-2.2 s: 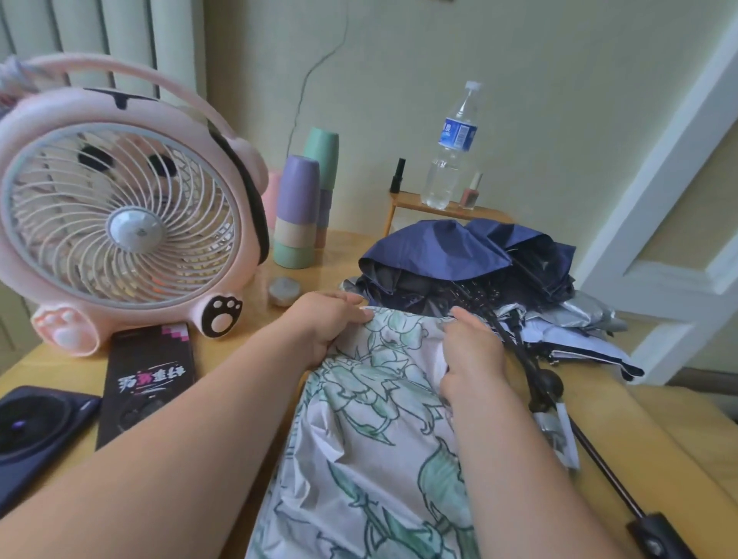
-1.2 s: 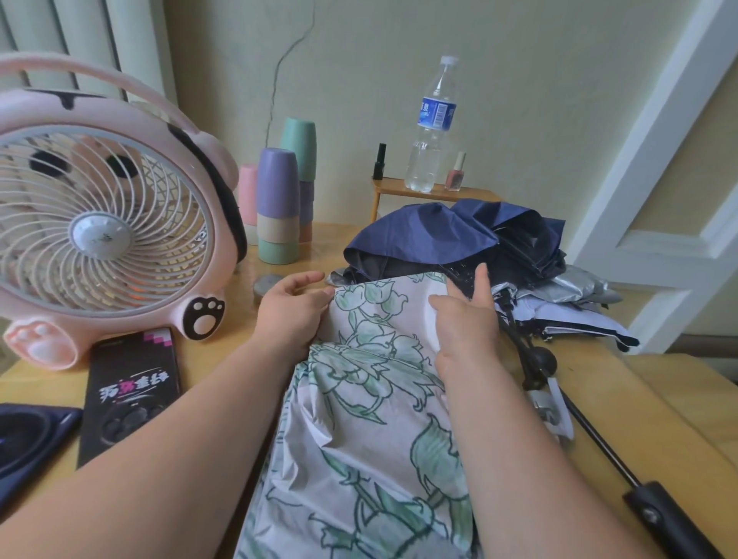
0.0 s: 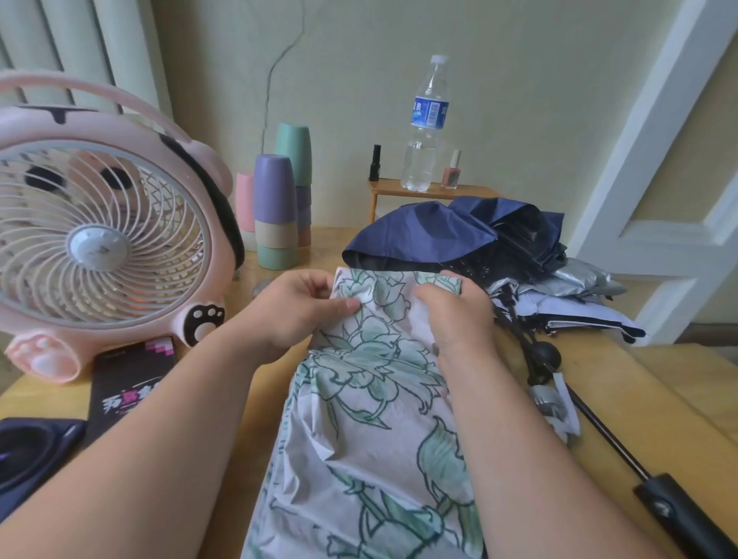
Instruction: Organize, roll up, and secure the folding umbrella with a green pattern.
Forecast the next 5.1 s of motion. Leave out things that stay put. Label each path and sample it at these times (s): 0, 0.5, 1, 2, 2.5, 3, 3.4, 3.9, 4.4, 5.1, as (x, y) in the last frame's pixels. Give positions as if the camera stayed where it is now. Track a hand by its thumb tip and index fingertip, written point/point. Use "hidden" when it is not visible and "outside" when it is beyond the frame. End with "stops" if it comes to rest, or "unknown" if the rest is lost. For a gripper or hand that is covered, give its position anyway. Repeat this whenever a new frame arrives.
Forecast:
white folding umbrella with green floral pattern: (375, 386) (391, 406) (392, 425) (384, 485) (383, 497) (368, 491) (377, 501) (373, 511) (371, 509) (377, 526)
left hand: (355, 306)/(351, 307) (341, 351)/(320, 353) (349, 366)/(321, 349) (349, 457)/(357, 429) (341, 488)/(328, 470) (289, 497)/(261, 488) (300, 526)/(298, 506) (266, 524)/(273, 519) (296, 545)/(271, 543) outside
right hand: (415, 290)/(423, 291) (440, 256)/(441, 254) (449, 334)/(450, 323) (464, 539)/(464, 555) (364, 377)/(359, 356) (305, 453)/(341, 367) (326, 468)/(329, 382) (324, 474)/(336, 383) (283, 527)/(308, 390) outside/(302, 413)

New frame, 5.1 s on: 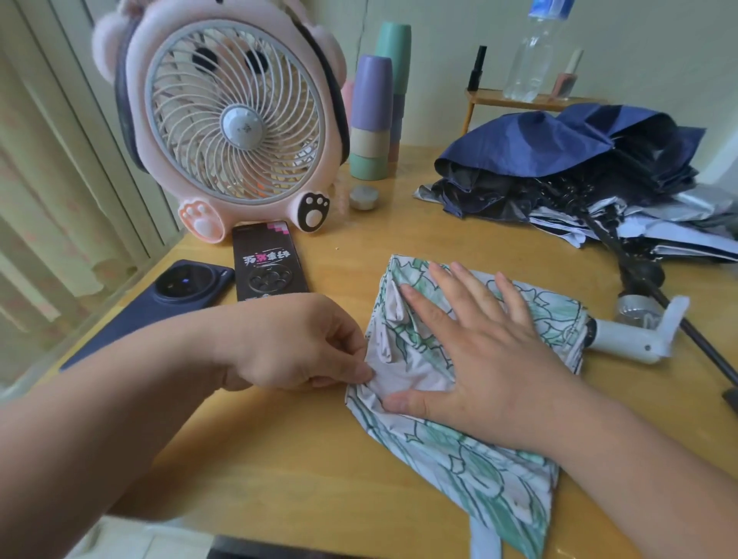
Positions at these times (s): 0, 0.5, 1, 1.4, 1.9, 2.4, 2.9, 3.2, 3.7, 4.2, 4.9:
white folding umbrella with green floral pattern: (467, 357) (475, 347) (470, 334) (474, 335) (471, 336) (466, 354) (470, 355) (513, 307) (477, 243) (489, 260) (509, 292)
left hand: (367, 374)/(338, 381) (429, 316)/(380, 320) (387, 318)/(375, 324) (395, 315)/(371, 326) (381, 330)/(354, 331) (525, 340)/(527, 274) (537, 376)/(501, 307) (531, 286)/(520, 247) (480, 220)/(469, 179) (459, 284)/(477, 260) (461, 319)/(511, 294)
right hand: (385, 396)/(408, 269) (386, 393)/(407, 275) (387, 394)/(415, 268) (402, 392)/(418, 274) (412, 430)/(390, 336) (500, 472)/(459, 401) (601, 352)/(567, 314) (623, 197)/(588, 166) (457, 176)/(479, 179) (498, 174)/(502, 197) (570, 192)/(532, 202)

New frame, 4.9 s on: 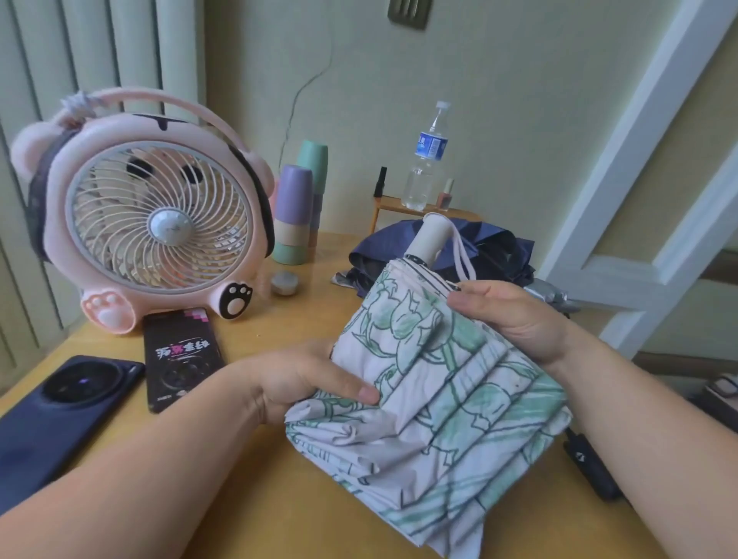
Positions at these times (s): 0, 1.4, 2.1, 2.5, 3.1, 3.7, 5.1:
white folding umbrella with green floral pattern: (409, 380) (444, 374) (463, 380) (508, 397) (504, 403) (494, 402) (446, 410)
left hand: (374, 405)/(412, 380) (425, 387)/(405, 346) (437, 403)/(420, 362) (476, 401)/(502, 357) (458, 387)/(475, 373) (419, 358)/(442, 357) (396, 414)/(404, 406)
right hand: (444, 305)/(421, 309) (458, 406)/(449, 367) (506, 417)/(496, 360) (537, 449)/(507, 422) (522, 481)/(499, 448) (514, 458)/(510, 442) (471, 439)/(474, 435)

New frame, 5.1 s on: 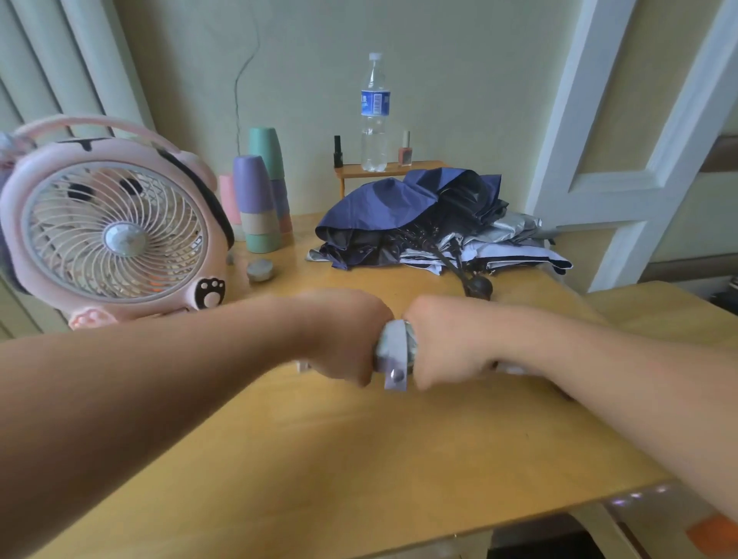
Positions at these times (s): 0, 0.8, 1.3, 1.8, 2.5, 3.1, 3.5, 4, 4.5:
white folding umbrella with green floral pattern: (401, 349) (380, 351) (387, 347) (388, 346) (381, 346) (382, 348) (388, 345) stops
left hand: (355, 362)/(363, 354) (357, 378)/(341, 342) (368, 329)/(372, 334) (372, 334)/(379, 336) (380, 338)/(372, 339) (375, 339)/(378, 340) (380, 353)/(382, 345) (379, 355)/(387, 343) (389, 350)/(388, 359)
right hand: (427, 370)/(429, 366) (369, 312)/(404, 337) (375, 313)/(378, 324) (374, 314)/(384, 319) (384, 332)/(379, 332) (384, 344)/(382, 346) (397, 336)/(400, 346) (386, 335)/(379, 332) (402, 351)/(386, 311)

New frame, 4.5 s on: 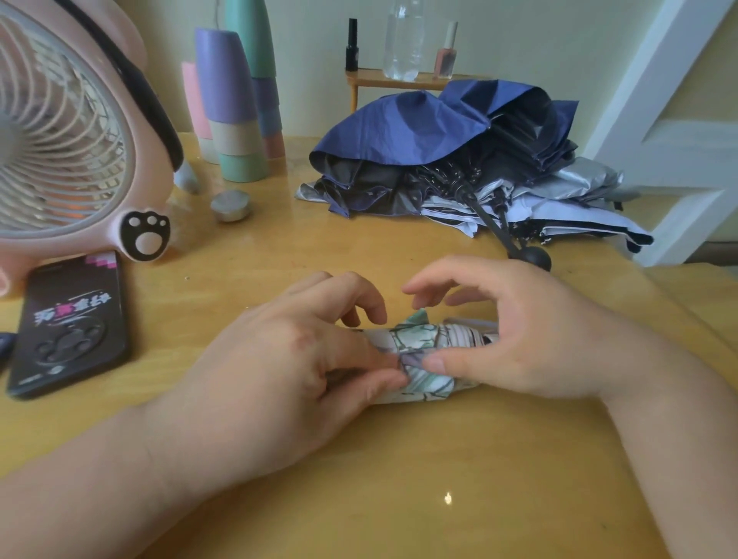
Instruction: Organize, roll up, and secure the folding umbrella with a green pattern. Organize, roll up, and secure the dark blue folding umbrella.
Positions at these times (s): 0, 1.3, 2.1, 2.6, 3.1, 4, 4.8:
white folding umbrella with green floral pattern: (398, 363) (366, 343) (311, 262) (293, 204) (290, 172) stops
dark blue folding umbrella: (442, 146) (442, 146) (442, 146) (442, 146) (442, 146) (438, 144) (454, 133)
left hand: (399, 372)/(395, 379) (280, 385)/(284, 334) (330, 265)/(314, 243) (248, 230)/(259, 203) (251, 245)/(253, 231) (311, 292)/(316, 289) (500, 399)/(461, 207)
right hand: (418, 366)/(399, 297) (473, 375)/(433, 285) (344, 386)/(339, 261) (265, 249)/(273, 276) (294, 251)/(303, 237) (587, 326)/(578, 305) (540, 209)/(581, 161)

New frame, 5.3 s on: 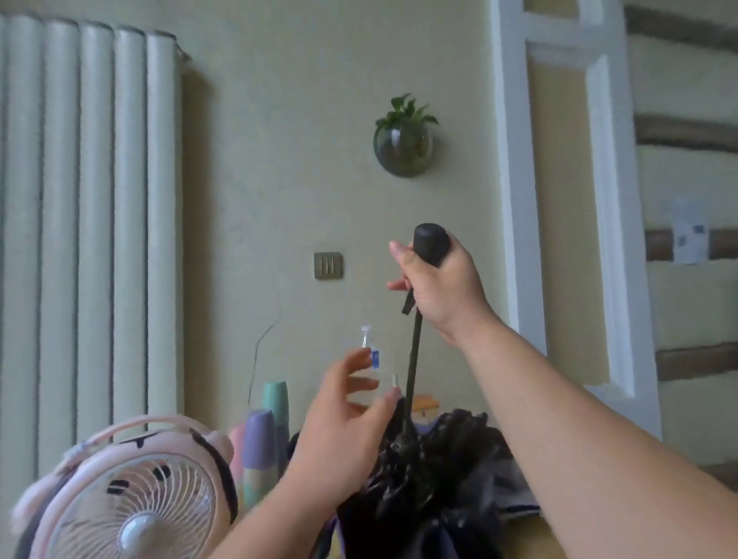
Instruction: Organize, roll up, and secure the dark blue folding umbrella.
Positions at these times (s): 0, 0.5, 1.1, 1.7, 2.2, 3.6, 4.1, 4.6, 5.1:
dark blue folding umbrella: (415, 490) (399, 524) (408, 486) outside outside (394, 542) (375, 539) (360, 504) outside
left hand: (395, 386)/(377, 348) (383, 207)/(385, 192) (409, 215)/(408, 225) (429, 406)/(427, 429) (428, 433)/(414, 452) (315, 518)/(322, 497) (293, 483)/(314, 494) (288, 454)/(334, 460) (310, 487)/(322, 495)
right hand: (393, 247)/(410, 252) (364, 208)/(360, 221) (379, 175)/(363, 205) (406, 385)/(387, 390) (405, 415)/(386, 409) (436, 500)/(439, 514) (436, 504)/(437, 504) (435, 506)/(442, 485) (437, 541)/(428, 515)

